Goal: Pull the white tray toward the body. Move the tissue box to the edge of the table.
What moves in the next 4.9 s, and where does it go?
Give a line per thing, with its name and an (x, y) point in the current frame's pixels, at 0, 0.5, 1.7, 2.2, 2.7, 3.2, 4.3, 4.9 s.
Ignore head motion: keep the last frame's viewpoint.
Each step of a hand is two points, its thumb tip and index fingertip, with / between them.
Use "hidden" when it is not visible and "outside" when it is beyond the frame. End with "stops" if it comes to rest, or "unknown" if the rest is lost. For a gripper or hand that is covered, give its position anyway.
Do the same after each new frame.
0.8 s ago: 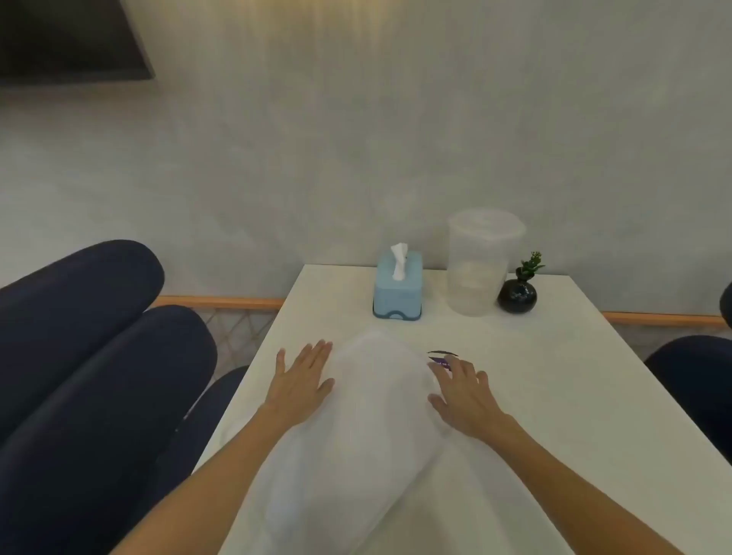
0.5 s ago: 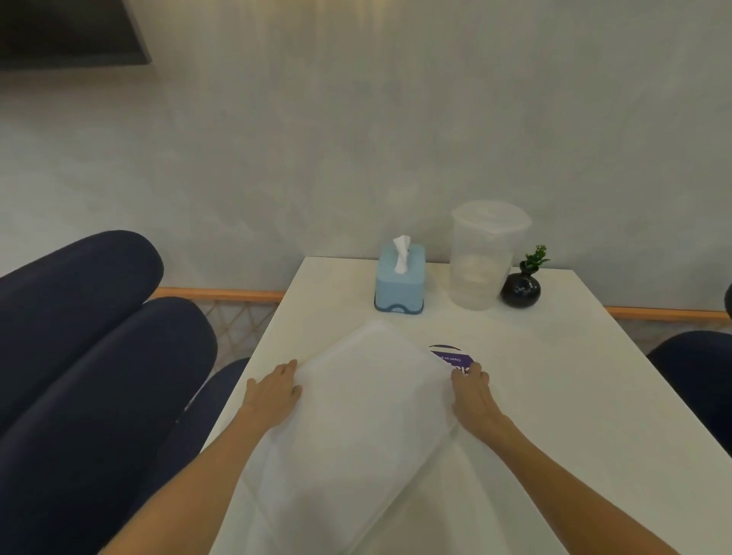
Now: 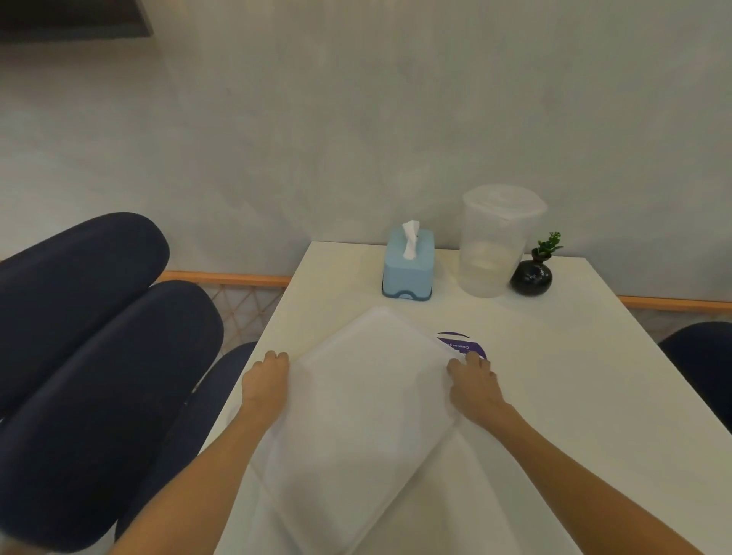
white tray: (356, 422) (358, 414) (333, 389) (347, 403) stops
light blue tissue box: (408, 264) (408, 264) (408, 264) (408, 264) (408, 259) (396, 255) (361, 244) (355, 244)
left hand: (275, 373)/(279, 365) (271, 404)/(267, 403) (260, 367)/(253, 356) (367, 259)/(359, 258) (395, 250)/(385, 257) (364, 237)/(353, 240) (334, 235)/(327, 242) (335, 230)/(325, 241)
right hand: (464, 383)/(456, 367) (448, 401)/(451, 389) (414, 349)/(419, 350) (426, 275)/(434, 272) (419, 258)/(426, 258) (422, 248)/(433, 250) (380, 236)/(386, 233) (376, 236)/(382, 234)

